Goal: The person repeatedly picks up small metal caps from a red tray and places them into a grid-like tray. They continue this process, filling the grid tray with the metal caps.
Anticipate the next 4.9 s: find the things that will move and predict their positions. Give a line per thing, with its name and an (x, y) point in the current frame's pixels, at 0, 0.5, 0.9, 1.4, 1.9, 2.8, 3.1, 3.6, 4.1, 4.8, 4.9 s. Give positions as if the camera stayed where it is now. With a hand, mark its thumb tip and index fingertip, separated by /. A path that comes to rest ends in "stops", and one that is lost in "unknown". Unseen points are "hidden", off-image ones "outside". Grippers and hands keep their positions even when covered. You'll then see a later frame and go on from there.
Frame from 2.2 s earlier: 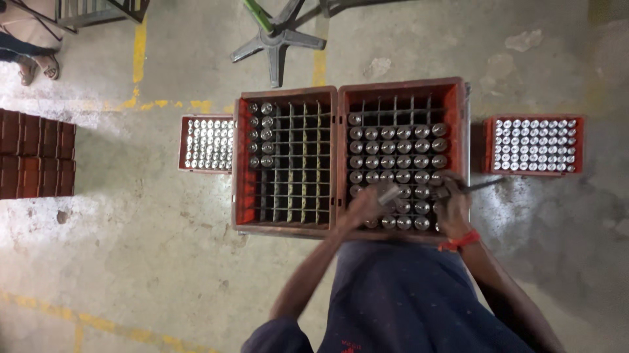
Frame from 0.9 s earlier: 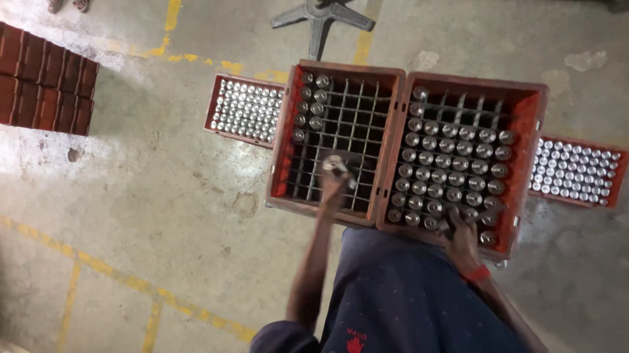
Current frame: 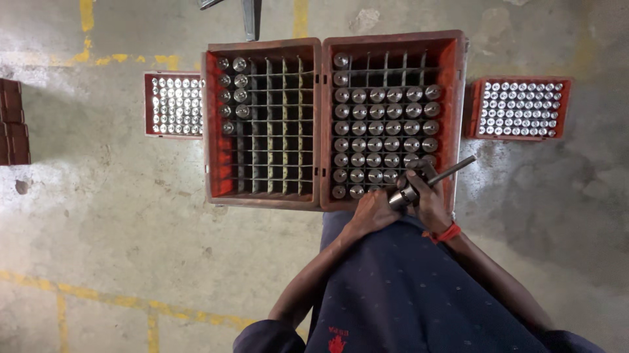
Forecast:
metal gauge tool with long rod: (430, 180) (468, 166) (450, 181) (426, 184) (405, 178) (477, 172) (455, 182) (438, 191) (416, 179) (412, 174) (427, 168)
shiny metal cylinder: (400, 198) (377, 152) (358, 75) stops
shiny metal cylinder: (227, 127) (227, 127) (227, 127) (231, 126) (298, 159) (365, 117) (357, 58) stops
shiny metal cylinder: (242, 111) (242, 111) (242, 111) (242, 111) (242, 111) (242, 111) (242, 111) (243, 110) (265, 139) (387, 194) (387, 189)
left hand: (399, 213)/(395, 199) (378, 162)/(385, 141) (353, 90)/(361, 67) (243, 128)/(226, 118) (319, 162)/(309, 155) (374, 124)/(364, 102) (360, 68)/(362, 41) (256, 110)/(240, 98) (289, 140)/(281, 134) (395, 208)/(389, 191) (396, 197)/(388, 179)
right hand: (409, 173)/(408, 167) (451, 153)/(452, 146) (441, 168)/(438, 165) (423, 171)/(413, 176) (396, 172)/(392, 167) (463, 157)/(464, 150) (445, 168)/(445, 162) (438, 173)/(425, 181) (408, 175)/(402, 173) (394, 169)/(393, 162) (414, 158)/(413, 152)

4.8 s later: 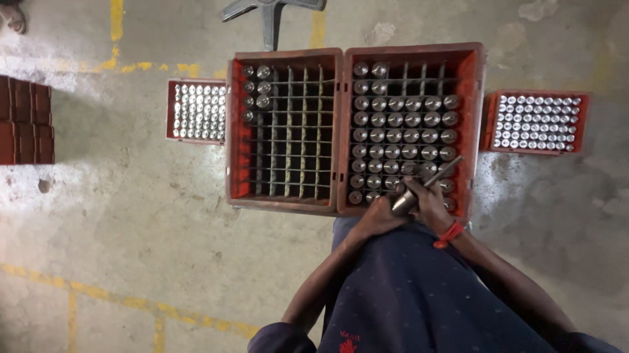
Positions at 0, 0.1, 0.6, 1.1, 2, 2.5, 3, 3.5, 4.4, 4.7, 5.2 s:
metal gauge tool with long rod: (428, 183) (443, 179) (468, 189) (465, 202) (418, 175) (451, 176) (469, 191) (454, 198) (425, 177) (437, 180) (474, 182)
shiny metal cylinder: (403, 203) (403, 198) (394, 86) stops
shiny metal cylinder: (249, 117) (249, 117) (249, 117) (250, 116) (372, 192) (401, 192) (399, 65) stops
shiny metal cylinder: (262, 102) (262, 102) (262, 102) (262, 102) (262, 102) (262, 102) (262, 102) (266, 101) (396, 193) (412, 199) (412, 87)
left hand: (411, 217)/(404, 200) (412, 206)/(403, 188) (397, 90)/(401, 72) (260, 115)/(241, 103) (380, 196)/(374, 182) (405, 200)/(397, 179) (388, 79)/(394, 57) (276, 106)/(259, 91) (396, 204)/(392, 189) (413, 213)/(410, 198) (416, 90)/(420, 73)
right hand: (410, 179)/(409, 171) (430, 168)/(429, 163) (455, 175)/(454, 170) (464, 182)/(452, 186) (400, 171)/(398, 165) (437, 166)/(437, 160) (460, 179)/(456, 172) (448, 180)/(440, 183) (406, 171)/(407, 166) (421, 174)/(421, 168) (464, 168)/(463, 162)

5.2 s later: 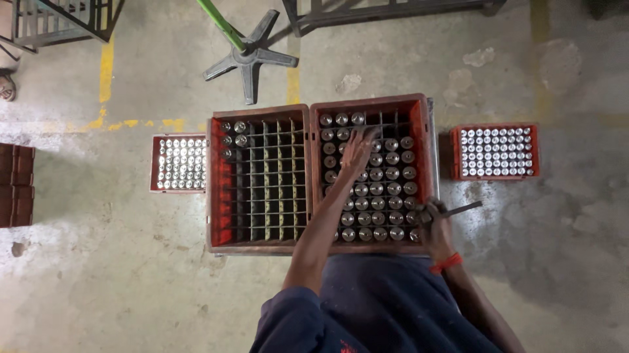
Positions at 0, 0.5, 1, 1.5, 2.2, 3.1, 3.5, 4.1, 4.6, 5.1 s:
metal gauge tool with long rod: (440, 214) (435, 228) (413, 232) (393, 210) (446, 212) (426, 229) (416, 234) (389, 220) (451, 208) (443, 225)
shiny metal cylinder: (228, 154) (228, 156) (223, 165) (363, 230) (378, 157) (391, 130) stops
shiny metal cylinder: (241, 140) (241, 140) (241, 140) (241, 140) (241, 140) (244, 140) (245, 163) (370, 236) (377, 160) (407, 128)
left hand: (377, 135)/(379, 120) (251, 160)/(240, 147) (241, 165)/(225, 156) (367, 238)/(366, 226) (386, 162)/(377, 140) (255, 139)/(240, 131) (256, 162)/(247, 154) (378, 248)/(372, 235) (388, 166)/(376, 146) (360, 143)/(360, 130)
right hand: (429, 201)/(429, 196) (440, 211)/(428, 215) (403, 219)/(396, 221) (376, 204)/(377, 199) (436, 199)/(436, 193) (419, 215)/(411, 215) (408, 222)/(402, 223) (366, 228)/(369, 213) (438, 192)/(438, 189) (437, 211)/(430, 205)

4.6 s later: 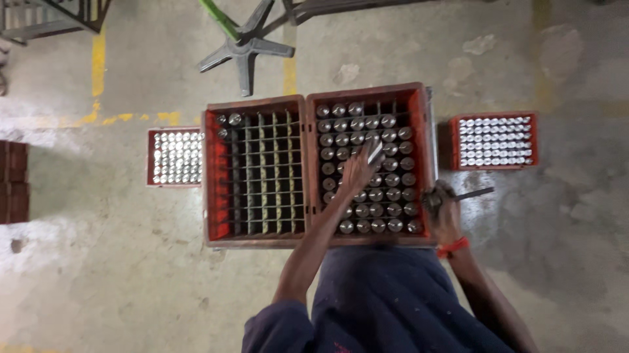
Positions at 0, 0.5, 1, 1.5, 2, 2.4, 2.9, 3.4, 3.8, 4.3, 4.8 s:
metal gauge tool with long rod: (449, 199) (441, 216) (418, 222) (400, 206) (389, 212) (442, 194) (443, 211) (432, 224) (421, 230) (389, 193) (401, 202)
shiny metal cylinder: (374, 152) (405, 118) stops
shiny metal cylinder: (222, 133) (222, 133) (226, 135) (299, 187) (367, 223) (368, 189) (371, 106) stops
shiny metal cylinder: (235, 119) (235, 119) (235, 119) (235, 119) (235, 119) (235, 119) (235, 119) (237, 119) (229, 130) (355, 213) (377, 216)
left hand: (386, 158)/(374, 137) (357, 135)/(357, 121) (241, 132)/(228, 128) (314, 180)/(317, 184) (368, 227)/(364, 213) (371, 192)/(363, 178) (365, 121)/(365, 106) (248, 125)/(230, 114) (248, 131)/(230, 124) (363, 216)/(357, 205) (378, 223)/(373, 209)
right hand: (436, 183)/(436, 180) (435, 203)/(428, 197) (414, 208)/(405, 211) (387, 200)/(383, 197) (372, 202)/(371, 199) (428, 182)/(428, 177) (432, 199)/(430, 193) (429, 206)/(419, 208) (412, 216)/(407, 212) (374, 189)/(372, 187) (384, 195)/(385, 188)

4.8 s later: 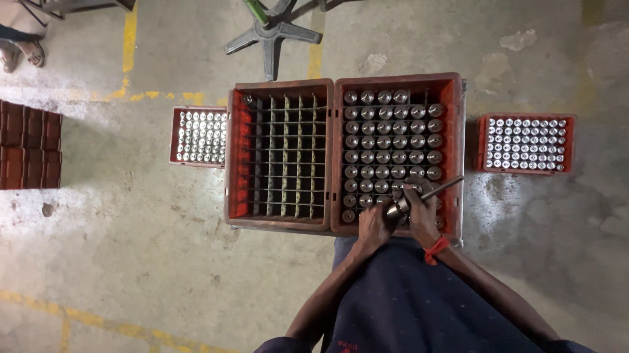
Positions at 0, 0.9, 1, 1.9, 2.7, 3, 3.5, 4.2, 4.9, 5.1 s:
metal gauge tool with long rod: (423, 197) (472, 209) (469, 210) (432, 224) (414, 199) (482, 192) (483, 218) (475, 230) (375, 234) (422, 244)
red crate with grid dividers: (397, 157) (397, 157) (397, 157) (397, 157) (397, 157) (397, 157) (397, 157) (397, 157) (397, 151) (414, 169)
shiny metal cylinder: (397, 209) (416, 98) (417, 99) (417, 99) (417, 99) (417, 99) (417, 99) (417, 99) (417, 99) hidden
shiny metal cylinder: (249, 100) (249, 100) (249, 100) (250, 112) (395, 215) (395, 166) (430, 95) (435, 94) (435, 94) hidden
left hand: (397, 217)/(393, 203) (409, 109)/(415, 87) (394, 117)/(395, 99) (258, 114)/(243, 107) (402, 228)/(396, 215) (407, 176)/(406, 157) (428, 101)/(446, 77) (402, 129)/(400, 120) (355, 225)/(363, 211) (396, 247)/(400, 233)
right hand: (406, 188)/(407, 182) (463, 194)/(463, 188) (456, 200)/(455, 191) (423, 210)/(417, 209) (397, 195)/(397, 189) (466, 177)/(465, 172) (475, 201)/(473, 193) (478, 218)/(461, 217) (381, 217)/(377, 218) (417, 227)/(416, 233)

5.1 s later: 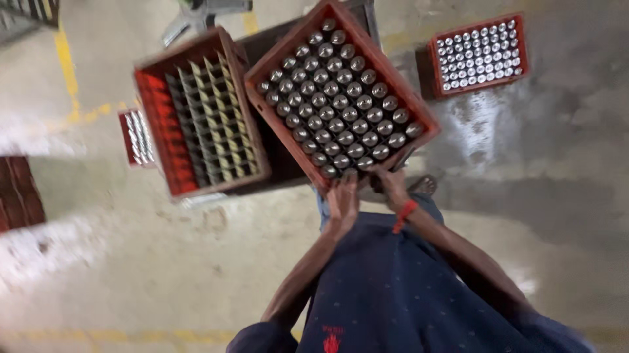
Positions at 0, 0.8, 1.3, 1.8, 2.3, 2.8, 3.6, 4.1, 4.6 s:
metal gauge tool with long rod: (378, 176) (451, 109) (478, 121) (564, 95) (543, 58) (555, 45) (525, 114) (428, 190) (308, 143)
red crate with grid dividers: (341, 98) (366, 148) (393, 183) (490, 107) (487, 63) (486, 50) stops
left hand: (355, 186)/(356, 171) (301, 179)/(293, 183) (338, 238)/(332, 235) (435, 128)/(428, 136) (440, 73)/(430, 83) (456, 82)/(433, 87) (416, 120)/(417, 112) (384, 166)/(393, 141) (207, 185)/(183, 189)
right hand: (369, 161)/(372, 167) (437, 134)/(449, 130) (471, 160)/(466, 153) (531, 103)/(540, 99) (516, 63)/(528, 61) (532, 38)/(537, 55) (505, 112)/(499, 121) (421, 186)/(421, 187) (289, 138)/(299, 137)

